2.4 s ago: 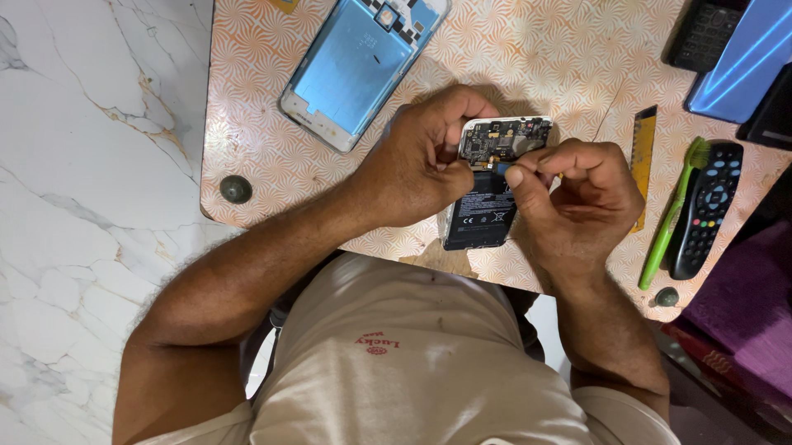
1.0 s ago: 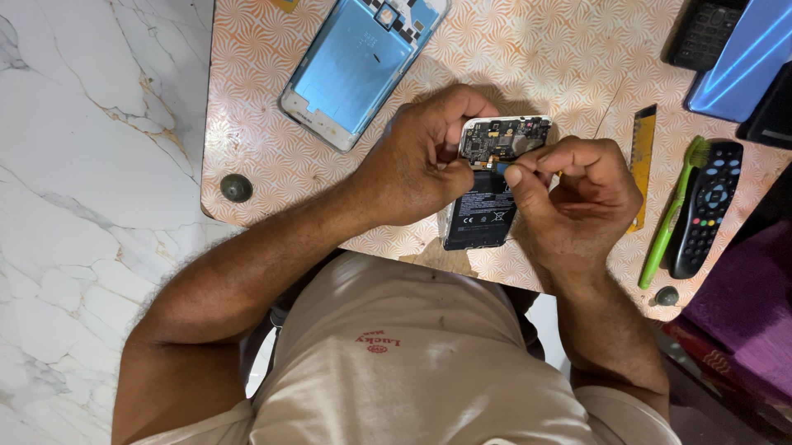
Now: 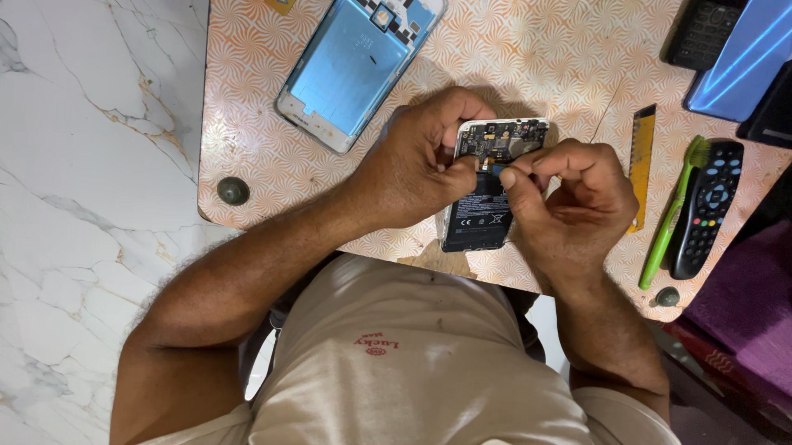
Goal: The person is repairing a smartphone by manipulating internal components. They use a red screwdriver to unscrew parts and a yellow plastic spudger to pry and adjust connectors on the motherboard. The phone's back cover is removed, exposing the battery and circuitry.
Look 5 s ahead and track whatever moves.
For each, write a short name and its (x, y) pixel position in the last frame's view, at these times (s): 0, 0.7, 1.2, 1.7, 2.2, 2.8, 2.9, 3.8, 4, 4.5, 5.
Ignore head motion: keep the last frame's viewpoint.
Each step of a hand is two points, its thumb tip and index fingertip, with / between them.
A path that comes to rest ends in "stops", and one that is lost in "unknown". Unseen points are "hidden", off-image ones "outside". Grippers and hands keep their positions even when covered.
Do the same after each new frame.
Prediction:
left hand: (470, 163)/(489, 134) (459, 155)/(488, 133) (451, 155)/(488, 131) (453, 146)/(483, 118) (461, 143)/(478, 107) (461, 143)/(480, 109) (460, 146)/(480, 111) (454, 146)/(483, 104) (452, 152)/(480, 104) (452, 152)/(473, 115) (455, 147)/(478, 108)
right hand: (509, 173)/(540, 172) (508, 172)/(539, 171) (512, 171)/(540, 168) (524, 162)/(556, 124) (505, 168)/(549, 109) (505, 161)/(549, 111) (503, 155)/(542, 112) (507, 166)/(536, 102) stops

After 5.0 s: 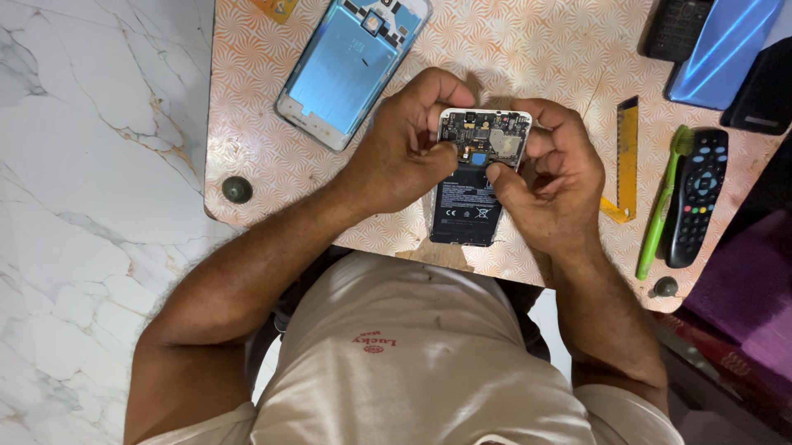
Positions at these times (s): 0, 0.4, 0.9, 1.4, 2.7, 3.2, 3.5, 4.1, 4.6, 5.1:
yellow utility knife: (609, 208) (609, 208) (609, 208) (589, 194) (565, 188) (594, 216) (564, 202) (574, 183) stops
red screwdriver: hidden hidden (616, 236) (589, 219) (661, 219) stops
left hand: (447, 148)/(467, 110) (460, 163)/(481, 93) (460, 149)/(481, 106) (483, 146)/(494, 113) (476, 147)/(485, 119) stops
right hand: (495, 166)/(518, 105) (491, 165)/(522, 107) (759, 171)/(780, 173) (572, 224)/(586, 213) (569, 201)/(579, 165) (564, 211)/(547, 186) (516, 190)/(527, 176) (524, 173)/(535, 163) stops

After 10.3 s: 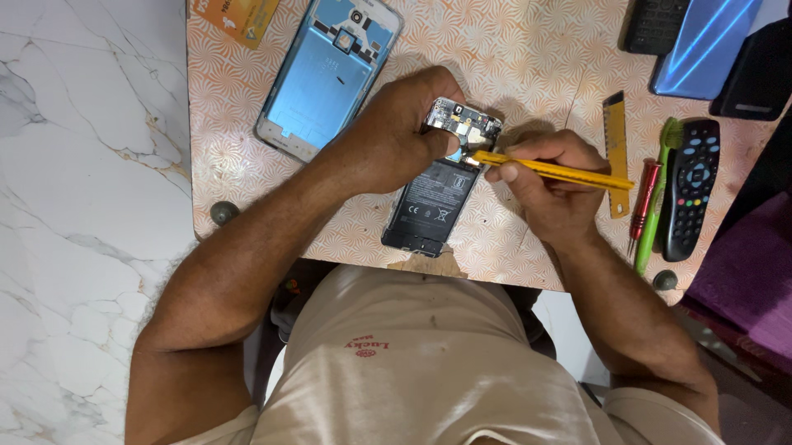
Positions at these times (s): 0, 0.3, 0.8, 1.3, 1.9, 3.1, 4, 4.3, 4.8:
yellow utility knife: (552, 171) (548, 172) (553, 177) (541, 178) stops
right hand: (505, 163)/(518, 156) (504, 162)/(516, 152) (511, 170)/(517, 156) (495, 171)/(503, 158) (495, 170)/(501, 159) (495, 170)/(503, 161) (494, 171)/(502, 159) (492, 175)/(503, 161) (494, 174)/(506, 165)

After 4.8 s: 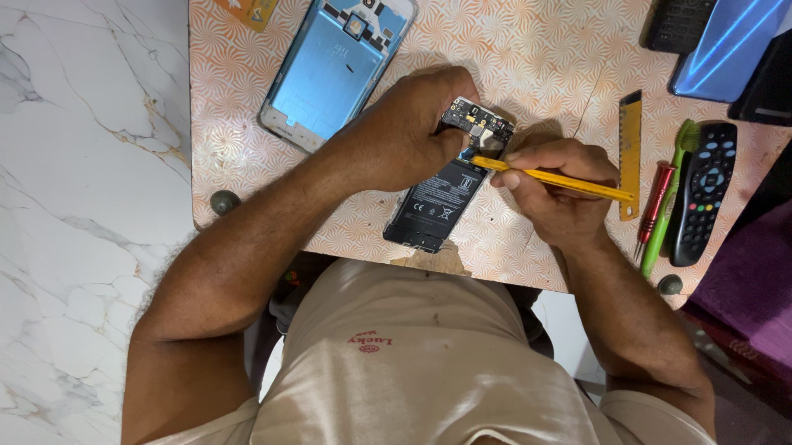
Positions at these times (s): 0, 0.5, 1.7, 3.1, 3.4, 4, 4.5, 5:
yellow utility knife: (552, 179) (549, 180) (549, 180) (552, 173) (549, 175) (722, 195) (586, 182) (578, 174)
left hand: (459, 138)/(472, 108) (461, 137)/(473, 110) (458, 142)/(469, 113) (460, 142)/(466, 119) (458, 143)/(466, 119) (453, 140)/(464, 123) (463, 136)/(473, 118) (460, 139)/(467, 112)
right hand: (504, 171)/(516, 162) (502, 172)/(513, 161) (501, 176)/(510, 164) (506, 172)/(522, 161) (504, 173)/(520, 161) (674, 191)/(662, 181) (573, 166)/(611, 157) (445, 212)/(459, 159)

